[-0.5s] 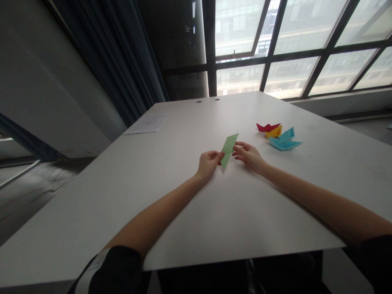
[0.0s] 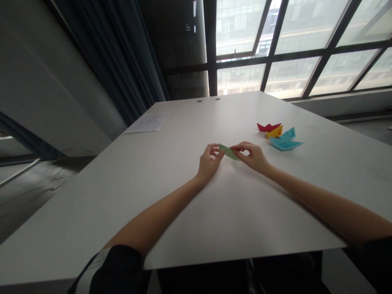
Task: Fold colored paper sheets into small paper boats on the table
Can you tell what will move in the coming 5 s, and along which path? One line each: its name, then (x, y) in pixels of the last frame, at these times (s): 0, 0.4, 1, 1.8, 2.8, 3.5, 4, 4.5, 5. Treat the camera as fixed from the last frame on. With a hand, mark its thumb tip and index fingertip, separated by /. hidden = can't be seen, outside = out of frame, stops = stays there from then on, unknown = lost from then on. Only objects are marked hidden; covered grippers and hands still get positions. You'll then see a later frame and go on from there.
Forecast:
green origami paper: (228, 152) (228, 162) (229, 162) (230, 163) (231, 163) (240, 143) (316, 132) (306, 141) (310, 141)
left hand: (223, 152)/(221, 147) (223, 158)/(223, 158) (225, 160)/(225, 159) (231, 168)/(228, 160) (231, 166)/(227, 160) (228, 171)/(219, 151) unknown
right hand: (235, 152)/(229, 149) (233, 160)/(228, 158) (233, 158)/(231, 158) (233, 162)/(231, 157) (232, 160)/(231, 159) (245, 139)/(243, 140) (318, 131)/(321, 129) (305, 136)/(309, 136) (247, 136)/(245, 136)

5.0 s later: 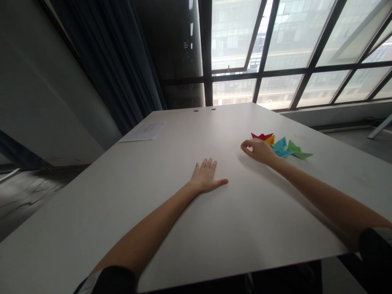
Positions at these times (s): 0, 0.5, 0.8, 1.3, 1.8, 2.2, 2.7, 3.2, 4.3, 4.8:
green origami paper: (298, 152) (298, 152) (298, 152) (298, 152) (298, 152) (298, 152) (298, 152) (298, 152) (298, 150) (249, 144)
right hand: (243, 147)/(241, 147) (232, 170)/(226, 157) (233, 169)/(227, 156) (234, 168)/(228, 156) (234, 167)/(229, 156) (234, 167)/(229, 156) (235, 167)/(229, 156) (234, 167)/(229, 156) (290, 143)/(295, 143) (255, 142)/(252, 140)

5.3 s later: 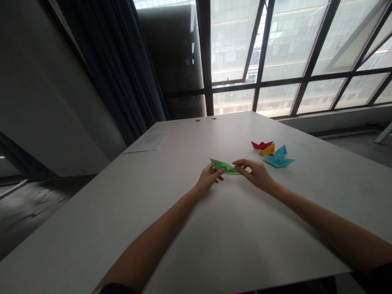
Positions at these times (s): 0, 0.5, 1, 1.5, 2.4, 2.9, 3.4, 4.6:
green origami paper: (225, 168) (221, 172) (224, 176) (229, 185) (228, 177) (228, 177) (228, 179) (225, 179)
left hand: (226, 170)/(222, 168) (220, 171)/(217, 167) (221, 169)/(220, 168) (235, 186)/(232, 170) (230, 184)/(231, 174) (228, 184)/(230, 174) (226, 182)/(229, 175) (223, 181)/(226, 176)
right hand: (237, 169)/(233, 166) (228, 188)/(223, 187) (233, 175)/(229, 172) (234, 176)/(231, 171) (233, 177)/(231, 173) (235, 175)/(232, 173) (235, 176)/(235, 177) (233, 179)/(231, 173)

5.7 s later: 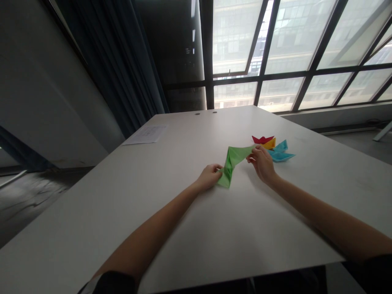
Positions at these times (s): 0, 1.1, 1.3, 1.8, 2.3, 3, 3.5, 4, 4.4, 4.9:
green origami paper: (230, 165) (230, 165) (231, 166) (233, 174) (228, 174) (230, 176) (230, 174) (223, 170) (223, 165) (221, 167)
left hand: (222, 174)/(225, 172) (226, 167)/(230, 171) (230, 171)/(230, 173) (223, 168)/(225, 168) (218, 167)/(218, 168) (217, 162)/(214, 161) (212, 169)/(216, 164) (202, 161)/(206, 158) (194, 158)/(196, 157) (195, 166)/(199, 166)
right hand: (252, 150)/(253, 153) (235, 162)/(234, 161) (236, 161)/(236, 161) (239, 159)/(243, 156) (236, 161)/(240, 159) (239, 164)/(242, 160) (244, 162)/(242, 162) (250, 158)/(248, 156) (253, 161)/(248, 163) (248, 164)/(247, 165)

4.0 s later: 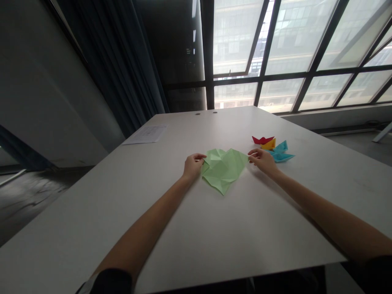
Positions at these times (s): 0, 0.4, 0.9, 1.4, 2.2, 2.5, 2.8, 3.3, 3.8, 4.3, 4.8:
green origami paper: (224, 169) (224, 165) (222, 166) (217, 165) (227, 166) (224, 165) (224, 166) (223, 166) (203, 165) stops
blue paper boat: (280, 157) (280, 157) (280, 157) (280, 157) (280, 157) (272, 154) (272, 154) (262, 148) (232, 161) (225, 158) (228, 152)
left hand: (203, 161)/(206, 157) (194, 157)/(196, 156) (196, 166)/(199, 166) (218, 172)/(213, 169) (224, 182)/(214, 163) (225, 180)/(213, 163) unknown
right hand: (251, 157)/(248, 156) (253, 161)/(249, 163) (248, 164)/(248, 165) (240, 175)/(234, 172) (247, 159)/(243, 156) (277, 150)/(274, 151) (276, 155)/(273, 155) (265, 152)/(262, 147) (233, 166)/(234, 165) (239, 158)/(242, 159) (242, 155)/(247, 157)

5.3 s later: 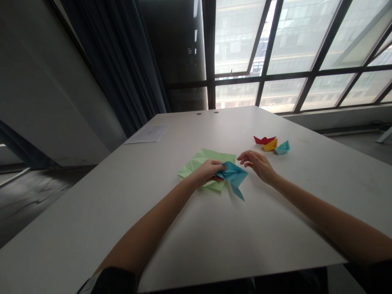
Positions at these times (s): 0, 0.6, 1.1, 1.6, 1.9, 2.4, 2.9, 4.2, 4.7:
blue paper boat: (234, 176) (237, 181) (239, 174) (240, 181) (241, 180) (243, 175) (239, 167) (233, 167) (237, 162)
left hand: (228, 168)/(228, 170) (231, 172)/(231, 176) (234, 169)/(230, 164) (238, 169)/(233, 169) (239, 177)/(235, 176) (239, 179)/(236, 177) (232, 168)/(232, 168) (229, 157)/(225, 167) (228, 156)/(225, 164)
right hand: (248, 153)/(241, 159) (241, 170)/(236, 166) (245, 166)/(237, 165) (239, 172)/(235, 171) (243, 161)/(244, 163) (245, 154)/(247, 159) (239, 167)/(236, 162) (234, 171)/(239, 172) (244, 158)/(244, 159)

